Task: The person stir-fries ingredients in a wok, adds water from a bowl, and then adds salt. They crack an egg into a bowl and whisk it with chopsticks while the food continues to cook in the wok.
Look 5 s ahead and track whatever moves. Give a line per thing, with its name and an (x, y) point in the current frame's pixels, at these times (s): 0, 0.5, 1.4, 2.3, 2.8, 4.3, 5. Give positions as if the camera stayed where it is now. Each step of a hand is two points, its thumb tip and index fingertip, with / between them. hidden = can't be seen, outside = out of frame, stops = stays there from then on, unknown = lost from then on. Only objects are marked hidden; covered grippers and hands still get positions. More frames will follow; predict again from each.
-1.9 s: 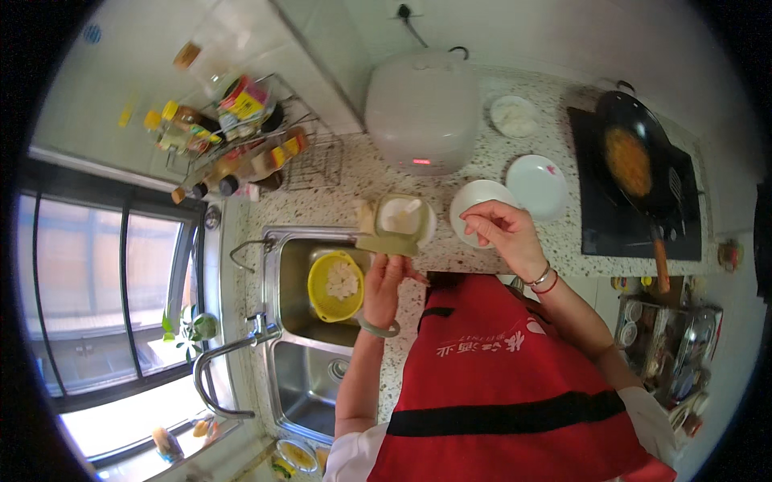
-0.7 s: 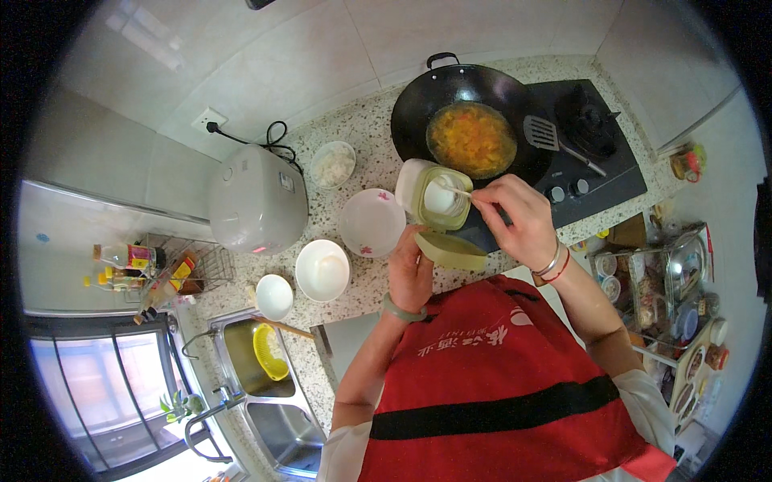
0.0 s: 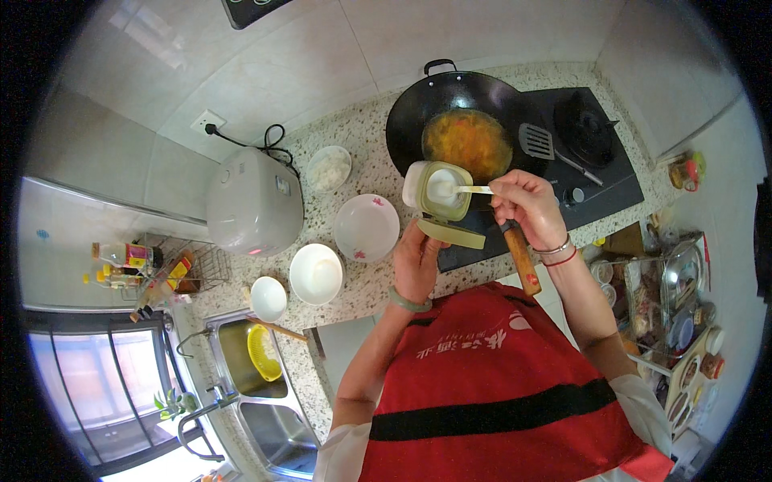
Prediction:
green lidded salt container: (442, 193) (438, 192) (431, 198) (429, 195) (435, 198) (437, 207) (439, 209)
small white spoon: (466, 189) (493, 115) (508, 101) (504, 98) (481, 116) (486, 105) (504, 120)
left hand: (438, 231)/(441, 230) (436, 230)/(442, 227) (431, 237)/(436, 230) (430, 233)/(434, 225) (433, 237)/(438, 230) (434, 245)/(439, 238) (436, 246)/(440, 242)
right hand: (500, 185)/(494, 188) (524, 120)/(521, 121) (532, 104)/(531, 106) (529, 99)/(528, 101) (509, 110)/(509, 114) (514, 106)/(512, 107) (530, 119)/(528, 122)

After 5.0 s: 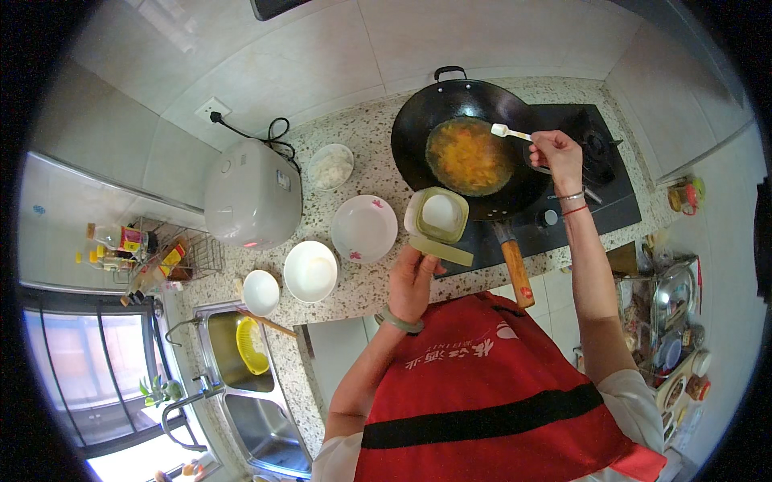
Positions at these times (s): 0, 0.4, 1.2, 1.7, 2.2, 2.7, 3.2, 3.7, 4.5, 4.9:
green lidded salt container: (439, 217) (431, 218) (353, 262) (266, 294) (289, 279) (335, 269) (318, 278) (252, 297) (279, 279) (290, 276)
small white spoon: (510, 133) (512, 131) (356, 263) (265, 291) (271, 282) (330, 267) hidden hidden hidden hidden
left hand: (434, 254)/(438, 249) (425, 256)/(431, 251) (353, 297)/(358, 291) (274, 324)/(281, 317) (292, 314)/(293, 307) (331, 305)/(337, 296) (320, 305)/(326, 298) (259, 322)/(266, 313) (276, 306)/(284, 297) (288, 303)/(299, 290)
right hand: (536, 134)/(534, 136) (540, 137)/(537, 139) (367, 260)/(370, 256) (273, 291)/(271, 284) (291, 288)/(289, 284) (349, 272)/(351, 263) (331, 279)/(329, 261) (259, 290)/(253, 276) (289, 268)/(287, 259) (302, 271)/(300, 260)

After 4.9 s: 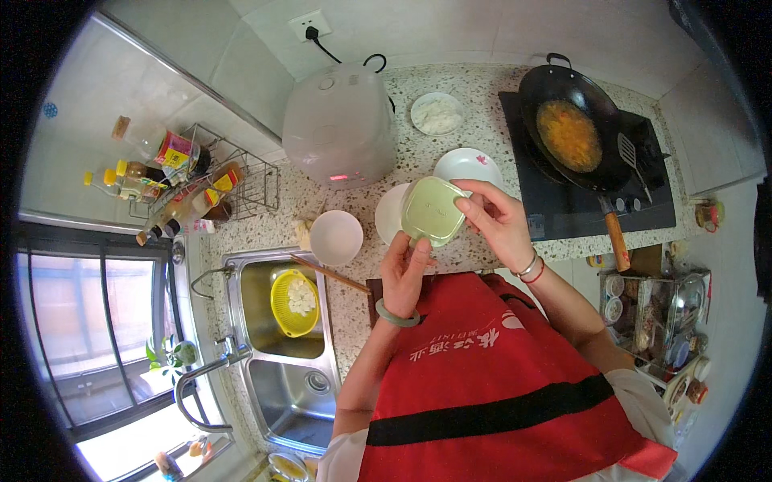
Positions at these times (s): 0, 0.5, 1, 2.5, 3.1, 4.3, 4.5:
green lidded salt container: (433, 210) (504, 206) (564, 192) (590, 168) (583, 168) (251, 239) (233, 230)
small white spoon: hidden (520, 204) (583, 188) (620, 114) (611, 163) hidden hidden
left hand: (423, 242)/(428, 229) (485, 244)/(485, 239) (545, 227)/(541, 225) (575, 203)/(574, 194) (571, 199)/(569, 193) (256, 264)/(273, 257) (237, 251)/(253, 246)
right hand: (463, 203)/(456, 191) (531, 221)/(538, 206) (602, 208)/(606, 203) (635, 129)/(633, 129) (636, 169)/(632, 168) (273, 232)/(271, 230) (255, 234)/(255, 227)

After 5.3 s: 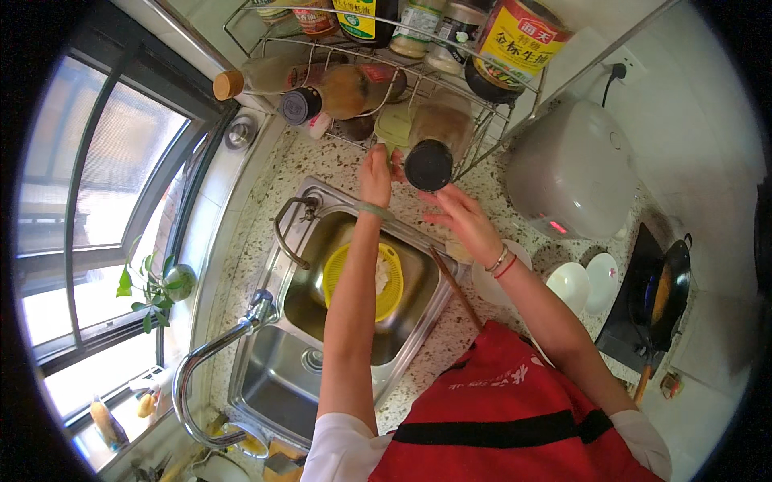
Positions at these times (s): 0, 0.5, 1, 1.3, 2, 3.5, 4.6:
brown egg: hidden hidden (214, 444) (214, 444) (214, 444) (394, 390) (395, 346)
left hand: (380, 147)/(390, 148) (419, 272)/(422, 256) (393, 412)/(393, 406) (324, 441)/(323, 435) (229, 453)/(224, 451) (361, 433)/(363, 417) (381, 391)/(373, 373)
right hand: (443, 192)/(431, 179) (473, 268)/(464, 272) (404, 410)/(393, 405) (349, 428)/(345, 425) (247, 458)/(245, 455) (389, 407)/(387, 389) (408, 365)/(396, 351)

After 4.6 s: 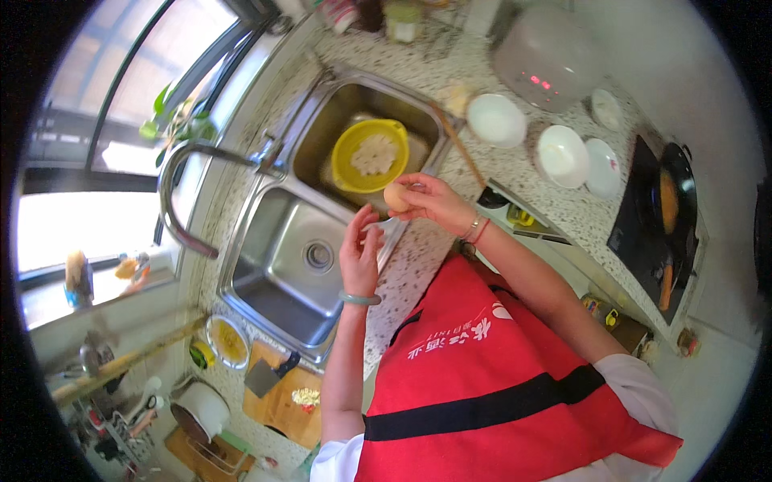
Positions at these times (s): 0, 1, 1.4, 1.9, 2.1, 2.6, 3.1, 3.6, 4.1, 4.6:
brown egg: (397, 196) (553, 157) (547, 156) (543, 157) (543, 158) (544, 140) (504, 183) (349, 346) (340, 449) hidden
left hand: (379, 227)/(372, 208) (559, 162)/(557, 148) (556, 161)/(551, 147) (551, 163)/(549, 147) (548, 162)/(552, 147) (549, 148)/(548, 134) (513, 180)/(504, 168) (345, 368)/(332, 356) (335, 465)/(331, 461) (319, 461)/(324, 454)
right hand: (407, 191)/(397, 186) (562, 164)/(559, 149) (559, 161)/(553, 149) (553, 162)/(551, 148) (559, 167)/(555, 151) (579, 158)/(579, 141) (528, 190)/(519, 166) (348, 369)/(336, 362) (327, 472)/(325, 463) (313, 460)/(318, 455)

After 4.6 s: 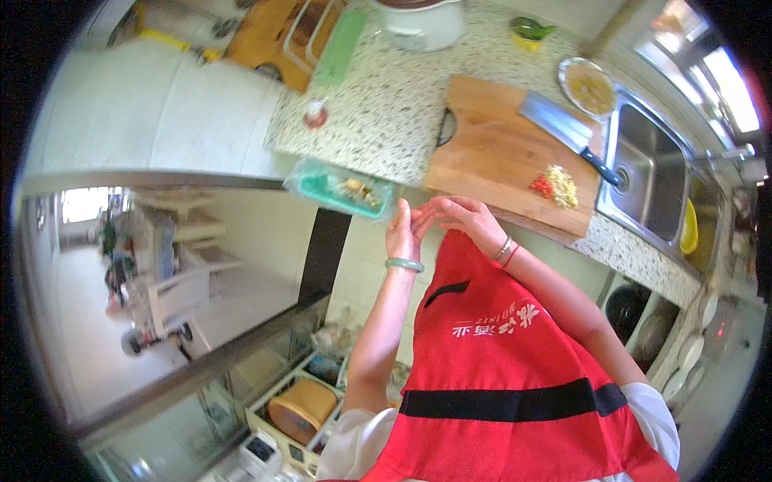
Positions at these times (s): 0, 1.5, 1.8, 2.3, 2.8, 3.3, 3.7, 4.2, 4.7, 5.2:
off-white dishcloth: (716, 280) (716, 280) (716, 280) (720, 280) (707, 204) (704, 174) (687, 185) (686, 244) (685, 253) (685, 253)
left hand: (400, 202)/(415, 209) (691, 297)/(684, 296) (701, 267)/(695, 267) (706, 243)/(700, 243) (705, 204)/(702, 194) (697, 190)/(690, 183) (675, 203)/(670, 189) (665, 244)/(665, 235) (652, 248)/(666, 237) (666, 278)/(677, 273)
right hand: (447, 200)/(435, 202) (695, 310)/(695, 305) (714, 283)/(714, 281) (722, 278)/(724, 279) (708, 207)/(709, 203) (694, 180)/(700, 171) (678, 200)/(678, 190) (666, 257)/(665, 251) (682, 292)/(677, 291) (703, 408)/(702, 399)

